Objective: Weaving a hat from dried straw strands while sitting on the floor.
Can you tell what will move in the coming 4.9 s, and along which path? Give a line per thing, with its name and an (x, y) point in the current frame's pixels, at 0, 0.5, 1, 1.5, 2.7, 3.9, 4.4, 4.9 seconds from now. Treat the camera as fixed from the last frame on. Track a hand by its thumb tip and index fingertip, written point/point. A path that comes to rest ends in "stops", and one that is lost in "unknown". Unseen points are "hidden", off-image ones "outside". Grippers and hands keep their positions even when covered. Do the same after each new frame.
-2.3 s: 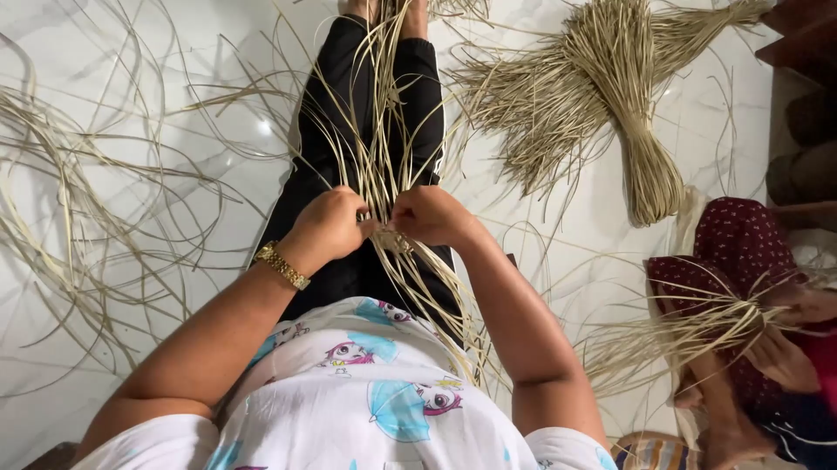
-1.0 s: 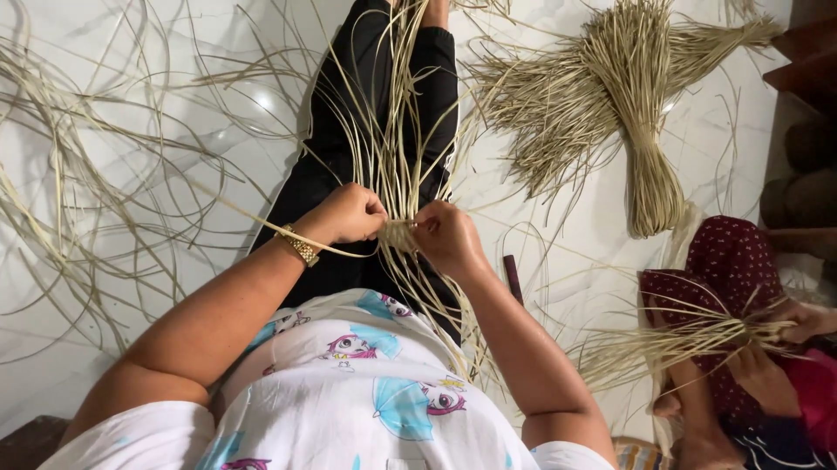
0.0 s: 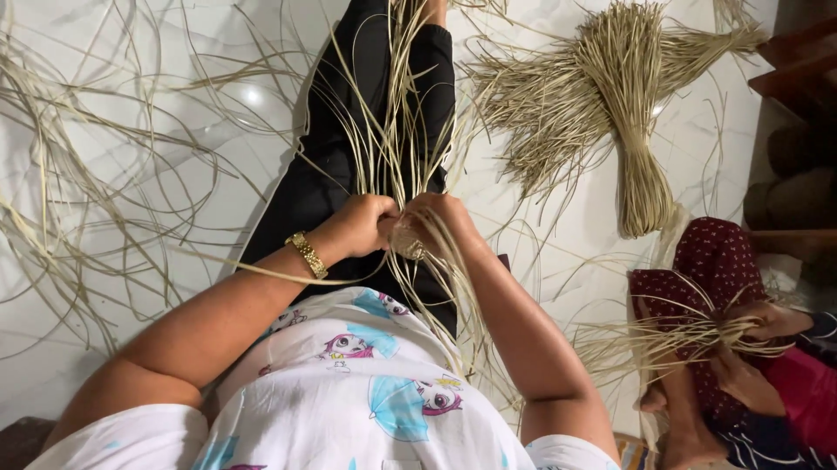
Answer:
left hand: (402, 230)/(402, 220) (412, 225)/(409, 230) (413, 225)/(406, 233) (421, 208)/(410, 222) (441, 168)/(423, 115) (289, 146)/(282, 127) (290, 149)/(283, 135) (306, 141)/(300, 122)
right hand: (407, 221)/(402, 210) (414, 234)/(409, 227) (437, 240)/(434, 230) (373, 251)/(411, 219) (493, 230)/(498, 236) (504, 353)/(496, 353) (511, 349)/(508, 338) (578, 317)/(577, 315)

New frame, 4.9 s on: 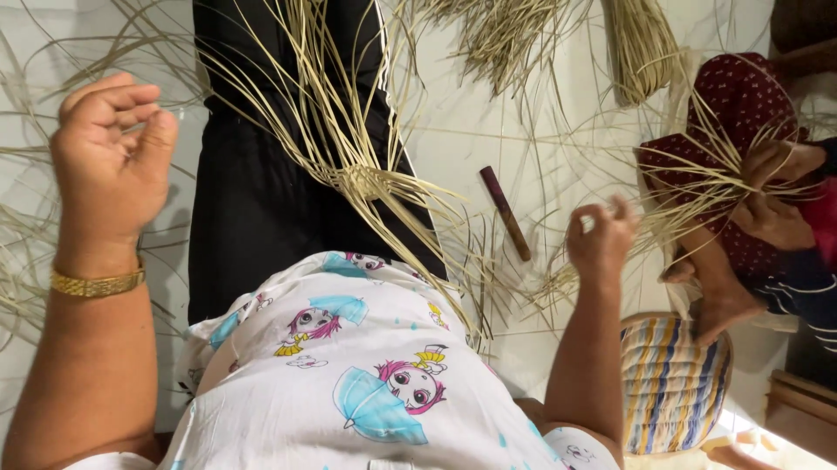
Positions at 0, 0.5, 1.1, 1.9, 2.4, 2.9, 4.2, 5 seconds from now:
long dried straw strand: hidden (470, 182) (330, 81) outside (328, 78) (204, 89) outside hidden
left hand: (166, 116)/(149, 94) (463, 179)/(450, 220) (282, 107)/(308, 108) (75, 5)/outside (309, 62)/(327, 64) outside (375, 149)/(371, 163) (352, 162)/(349, 159)
right hand: (573, 218)/(572, 217) (479, 190)/(467, 191) (616, 96)/(642, 72) (670, 4)/outside (324, 90)/(314, 80) (417, 202)/(407, 198) (389, 154)/(372, 142) (358, 161)/(363, 163)

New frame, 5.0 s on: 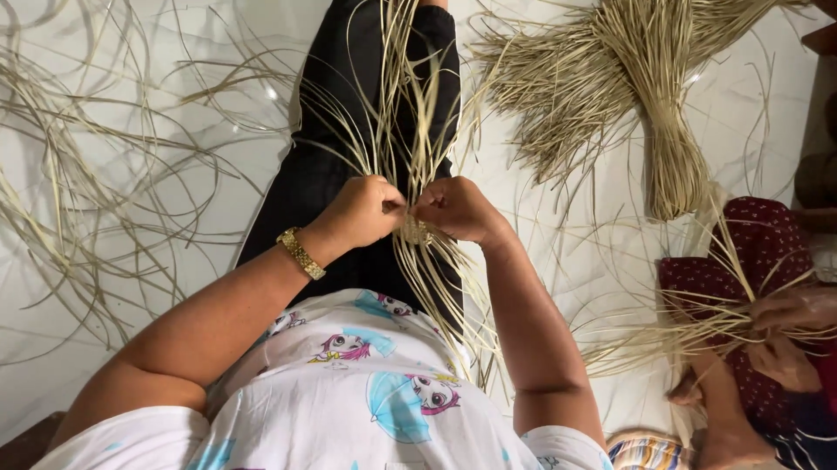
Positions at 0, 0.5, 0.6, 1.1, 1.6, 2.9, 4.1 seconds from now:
left hand: (408, 212)/(405, 208) (406, 211)/(397, 208) (404, 211)/(396, 211) (403, 214)/(402, 219) (406, 215)/(405, 219) (422, 230)/(421, 228) (373, 119)/(339, 136)
right hand: (413, 212)/(416, 214) (402, 204)/(399, 201) (401, 200)/(403, 201) (411, 231)/(406, 227) (399, 230)/(404, 218) (426, 221)/(424, 215) (542, 414)/(552, 411)

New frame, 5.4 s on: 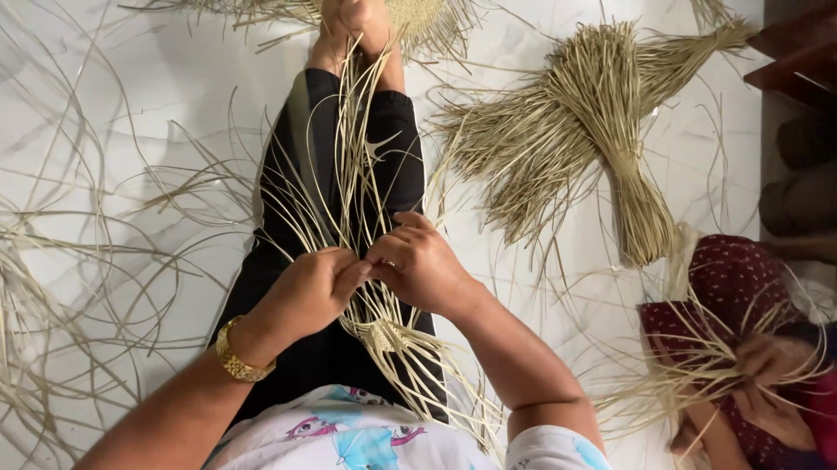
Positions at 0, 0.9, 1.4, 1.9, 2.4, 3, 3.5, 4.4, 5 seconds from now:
long dried straw strand: (368, 266) (374, 288) (347, 234) (287, 200) (344, 203) (317, 245) (319, 243) (309, 339) hidden
left hand: (363, 266)/(353, 281) (349, 322)/(345, 352) (288, 209)/(278, 178) (198, 184)/(219, 199) (346, 208)/(357, 186) (157, 157)/(137, 160) (140, 143)/(135, 143) (374, 322)/(356, 335) (368, 327)/(378, 321)
right hand: (361, 274)/(371, 265) (405, 252)/(394, 251) (403, 233)/(396, 240) (532, 195)/(530, 197) (346, 236)/(336, 233) (465, 329)/(460, 330) (501, 334)/(498, 334) (395, 320)/(391, 319) (390, 323)/(387, 323)

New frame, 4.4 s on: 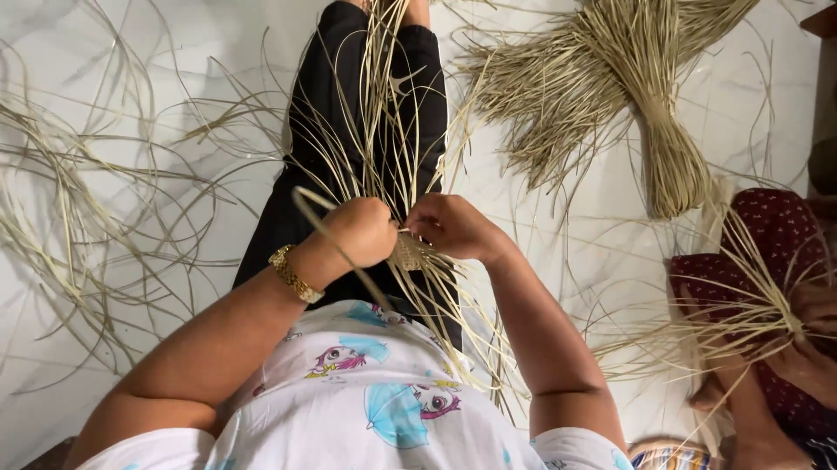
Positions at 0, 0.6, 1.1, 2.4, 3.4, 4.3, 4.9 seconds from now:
partly woven straw hat piece: (411, 252) (407, 252) (409, 254) (409, 250) (404, 243) (395, 238) (401, 241)
left hand: (394, 229)/(377, 244) (388, 234)/(398, 233) (398, 242)/(394, 235) (396, 228)/(386, 243) (386, 225)/(388, 230) (381, 226)/(377, 237) (391, 229)/(391, 229)
right hand: (414, 228)/(410, 228) (410, 231)/(407, 232) (396, 225)/(393, 225) (417, 103)/(466, 12) (564, 325)/(563, 321) (712, 152)/(711, 130) (394, 231)/(401, 222)

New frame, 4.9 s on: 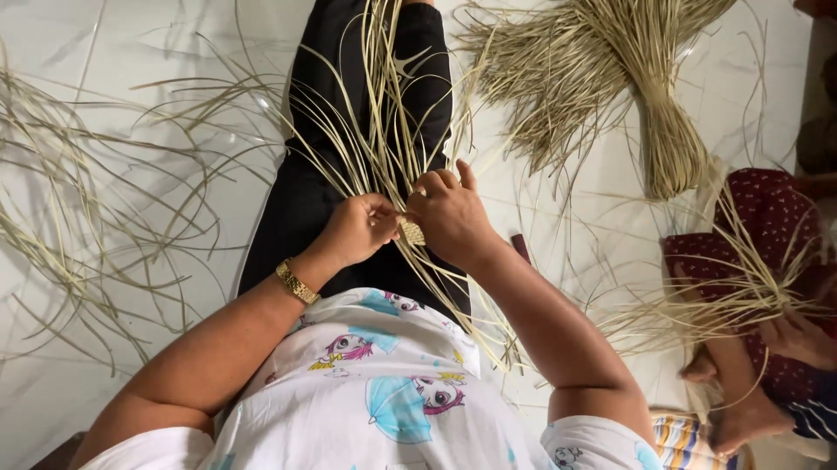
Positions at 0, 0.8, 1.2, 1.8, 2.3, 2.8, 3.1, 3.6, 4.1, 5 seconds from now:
partly woven straw hat piece: (411, 231) (413, 227) (413, 230) (417, 234) (416, 241) (425, 238) (429, 243) (426, 241) (432, 241) (435, 241)
left hand: (401, 219)/(400, 219) (412, 211)/(398, 227) (414, 213)/(398, 220) (414, 211)/(389, 230) (422, 224)/(396, 238) (427, 215)/(392, 234) (426, 230)/(403, 233) (436, 230)/(415, 231) (436, 225)/(410, 224) (442, 227)/(413, 226)
right hand: (404, 220)/(410, 212) (411, 235)/(429, 232) (415, 235)/(424, 229) (421, 253)/(418, 252) (417, 235)/(424, 231) (423, 256)/(422, 250) (416, 270)/(417, 258) (431, 244)/(439, 243) (417, 282)/(414, 264) (439, 263)/(437, 261)

